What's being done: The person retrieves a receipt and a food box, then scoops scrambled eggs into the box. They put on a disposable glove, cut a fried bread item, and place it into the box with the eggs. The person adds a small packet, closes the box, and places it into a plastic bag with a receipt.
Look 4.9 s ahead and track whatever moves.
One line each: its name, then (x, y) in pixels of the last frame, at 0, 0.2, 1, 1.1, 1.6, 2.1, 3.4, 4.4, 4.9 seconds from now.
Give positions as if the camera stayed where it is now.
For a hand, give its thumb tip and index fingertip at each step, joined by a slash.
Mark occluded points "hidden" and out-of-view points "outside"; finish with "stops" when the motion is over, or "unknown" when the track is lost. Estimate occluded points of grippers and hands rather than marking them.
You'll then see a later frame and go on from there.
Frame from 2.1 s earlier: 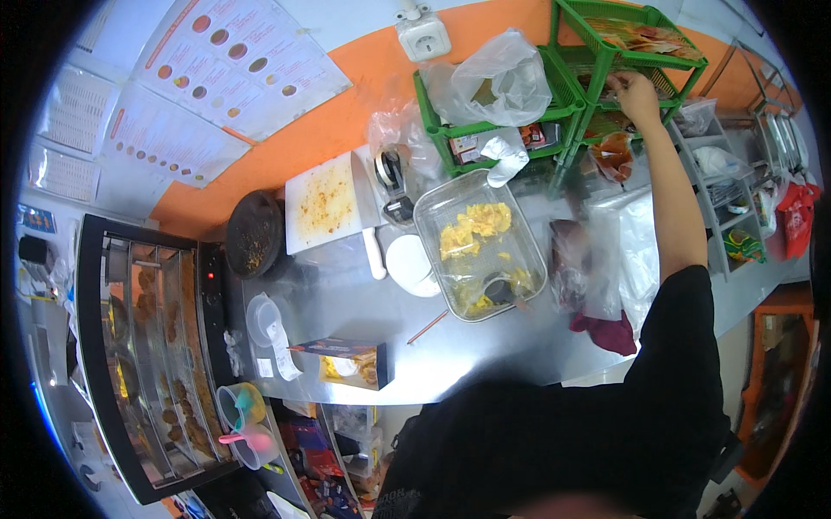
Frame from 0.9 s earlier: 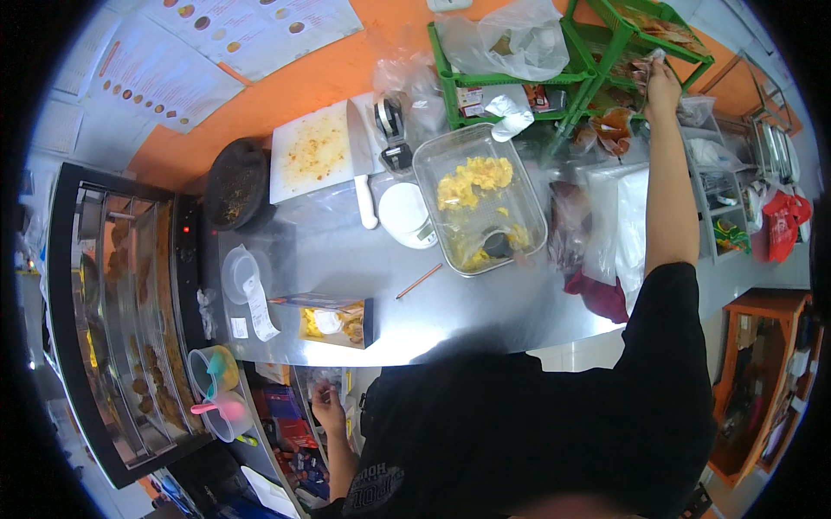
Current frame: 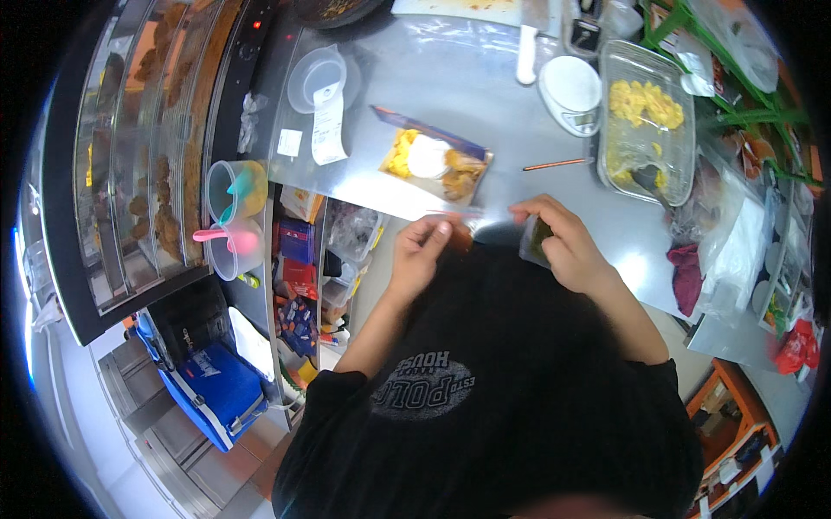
blue and orange food box: (434, 158) (434, 158) (451, 149) (448, 149) (434, 154) stops
long printed receipt: (328, 125) (328, 125) (328, 125) (328, 125) (328, 125) (328, 125) (401, 212) (556, 198) (555, 199)
thin orange pencil: (557, 163) (557, 163) (557, 163) (557, 163) (557, 163) (557, 163) (591, 210) (597, 213) (597, 216)
green sauce packet: (535, 240) (434, 187) hidden hidden hidden hidden hidden hidden hidden
brown sauce packet: (456, 230) (370, 200) (396, 137) (411, 148) (450, 186) (448, 189) hidden (419, 177) (419, 177)
left hand: (446, 223)/(457, 220) (353, 200)/(367, 196) (383, 154)/(395, 143) (397, 156)/(411, 145) (430, 184)/(438, 179) (428, 189)/(435, 184) (371, 245)/(385, 225) (543, 226)/(546, 185) (544, 227)/(547, 185)
right hand: (540, 238)/(512, 208) (456, 201)/(435, 170) (426, 202)/(425, 176) (416, 211)/(418, 185) (456, 218)/(459, 206) (449, 210)/(451, 187) (596, 212)/(598, 199) (567, 202)/(575, 202) (567, 203)/(574, 205)

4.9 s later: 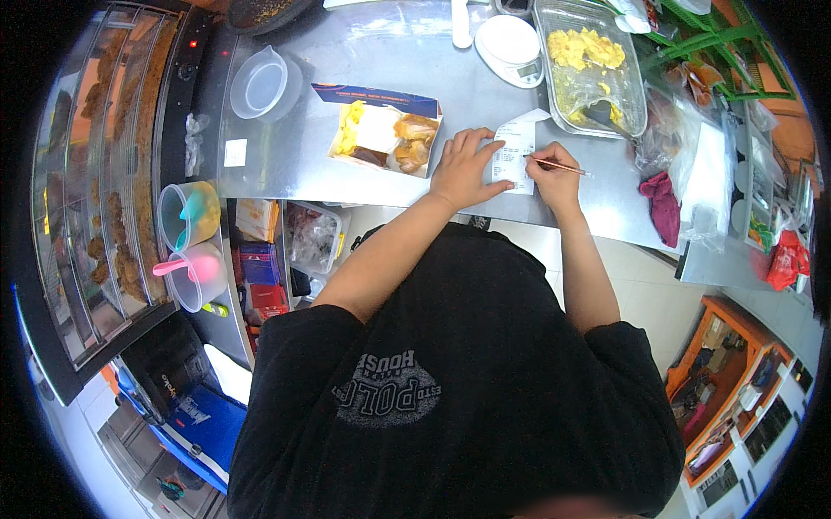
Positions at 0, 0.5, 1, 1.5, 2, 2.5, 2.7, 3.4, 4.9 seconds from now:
long printed receipt: (514, 154) (515, 155) (515, 155) (516, 154) (514, 147) (513, 125) stops
thin orange pencil: (560, 166) (560, 165) (558, 167) (554, 167) (529, 130) (475, 128) stops
left hand: (508, 186)/(502, 144) (507, 186)/(502, 143) (508, 186)/(503, 143) (507, 186)/(503, 143) (511, 183)/(505, 143) (368, 192)/(365, 177) (331, 182)/(324, 168) (320, 166)/(318, 146) (329, 137)/(330, 119)
right hand: (527, 160)/(534, 160) (528, 161)/(536, 161) (527, 163)/(535, 163) (524, 164)/(530, 162) (522, 158)/(533, 135) (417, 167)/(415, 135) (378, 180)/(374, 153) (396, 177)/(399, 170) (387, 178)/(385, 172)

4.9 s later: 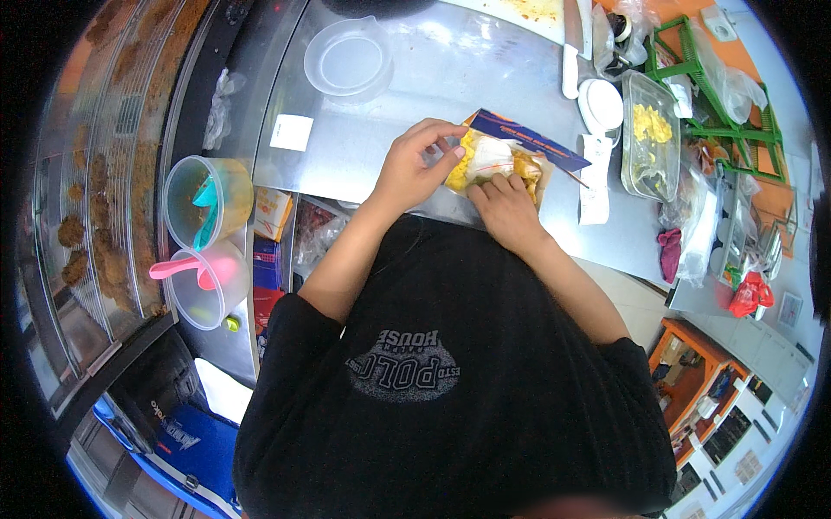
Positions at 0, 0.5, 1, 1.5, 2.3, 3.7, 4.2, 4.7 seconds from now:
blue and orange food box: (506, 158) (507, 159) (516, 149) (507, 172) (504, 170) (491, 169) stops
green sauce packet: (483, 179) (490, 182) (496, 190) (496, 190) hidden hidden hidden hidden
left hand: (460, 152)/(466, 133) (465, 133)/(464, 109) (497, 135)/(464, 75) (448, 155)/(469, 132) (447, 149)/(470, 131) (451, 201)/(475, 177) (459, 187)/(481, 177) (432, 167)/(432, 139)
right hand: (482, 203)/(478, 195) (489, 217)/(483, 202) (537, 144)/(586, 132) (549, 185)/(558, 164) (547, 187)/(550, 156) (512, 211)/(516, 173) (511, 204)/(504, 176) (520, 205)/(512, 175)

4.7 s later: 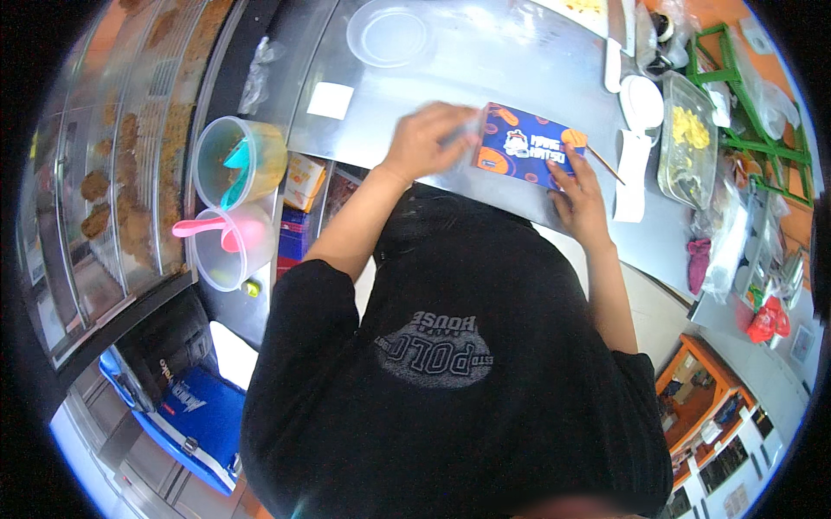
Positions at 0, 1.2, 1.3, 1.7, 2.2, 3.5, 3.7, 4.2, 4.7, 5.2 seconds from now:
blue and orange food box: (528, 149) (542, 142) (542, 142) (542, 142) (542, 142) (523, 188) (526, 197) (521, 179) (517, 163) (522, 163)
white sticker backing sheet: (330, 100) (518, 164) (523, 164) (505, 166) (507, 172) (513, 171) (519, 183) (503, 171) (483, 158) (479, 163)
small white sticker label: hidden hidden hidden hidden hidden (575, 213) (584, 208) (601, 212) (554, 187) (545, 175)
left hand: (471, 145)/(473, 118) (495, 185)/(503, 173) (505, 169)/(495, 119) (498, 155)/(496, 130) (505, 184)/(514, 168) (510, 195)/(496, 150) (506, 207)/(509, 157) (508, 191)/(504, 158) (502, 148)/(515, 161) (500, 147)/(514, 163)
right hand: (556, 194)/(551, 162) (510, 195)/(523, 167) (510, 193)/(523, 165) (514, 196)/(514, 171) (519, 194)/(522, 181) (581, 218)/(597, 201) (585, 215)/(603, 200) (599, 220)/(617, 206) (565, 189)/(587, 157) (542, 179)/(555, 154)

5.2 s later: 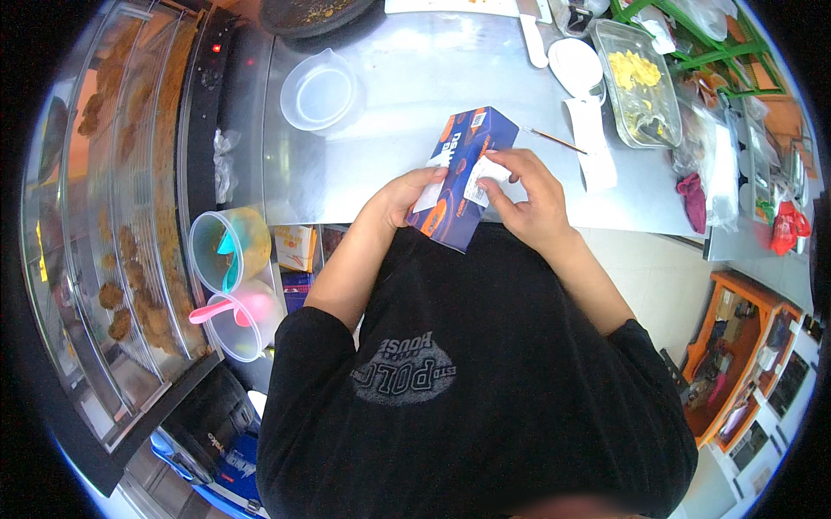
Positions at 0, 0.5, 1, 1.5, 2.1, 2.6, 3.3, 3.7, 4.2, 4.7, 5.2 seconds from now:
blue and orange food box: (461, 176) (449, 153) (458, 156) stops
long printed receipt: (591, 145) (591, 145) (591, 145) (587, 142) (620, 125) (548, 135) (467, 159) stops
white sticker backing sheet: (430, 188) (436, 168) (456, 167) (432, 158) (389, 149) (393, 169) hidden hidden hidden hidden hidden
left hand: (443, 166)/(467, 175) (453, 157)/(450, 151) (470, 172)/(415, 113) (434, 154)/(404, 123) (384, 143)/(384, 133) (378, 150)/(391, 145) (458, 161)/(458, 134) (457, 162)/(455, 135) (451, 165)/(447, 135) (449, 167)/(443, 139) (453, 166)/(450, 135)
right hand: (485, 184)/(487, 157) (472, 175)/(485, 142) (522, 160)/(535, 136) (599, 157)/(613, 146) (626, 148)/(650, 138) (555, 160)/(566, 124) (597, 132)/(600, 122) (646, 111)/(644, 112) (556, 1)/(568, 8) (562, 2)/(559, 8) (558, 24)/(562, 31)

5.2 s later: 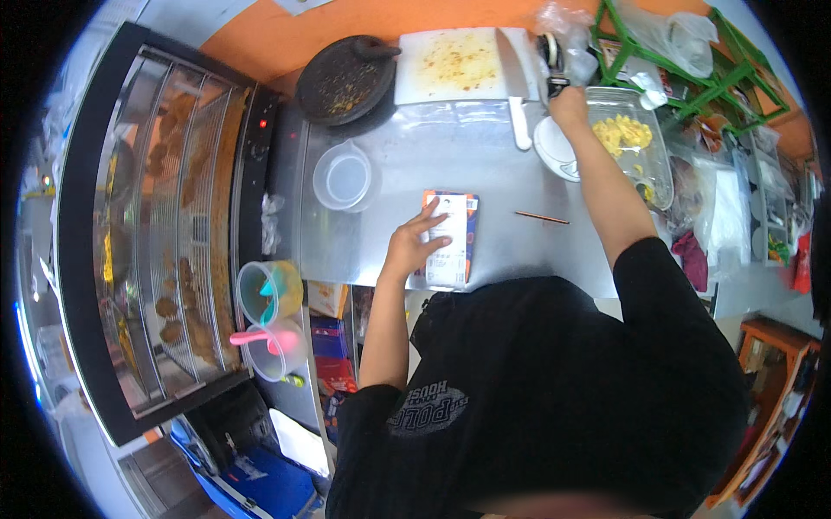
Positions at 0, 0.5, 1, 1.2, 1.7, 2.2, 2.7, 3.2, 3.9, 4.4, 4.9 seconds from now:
white sticker backing sheet: hidden hidden hidden hidden (405, 202) (405, 174) stops
clear plastic bag: hidden hidden hidden hidden hidden hidden (709, 208) (721, 211) (670, 240) (624, 232) (602, 234)
left hand: (449, 243)/(447, 216) (450, 238)/(453, 216) (453, 238)/(456, 214) (454, 238)/(457, 213) (399, 193)/(378, 167) (390, 179)/(371, 157) (491, 198)/(470, 171) (559, 200)/(546, 173) (634, 259)/(641, 250) (584, 262)/(575, 255) (563, 253)/(564, 240)
right hand: (552, 96)/(557, 102) (452, 193)/(454, 191) (461, 191)/(478, 176) (460, 187)/(479, 175) (509, 202)/(522, 189) (667, 233)/(674, 229) (714, 221)/(720, 212) (744, 208)/(741, 213) (697, 233)/(697, 212) (664, 229)/(691, 214) (654, 232)/(654, 228)

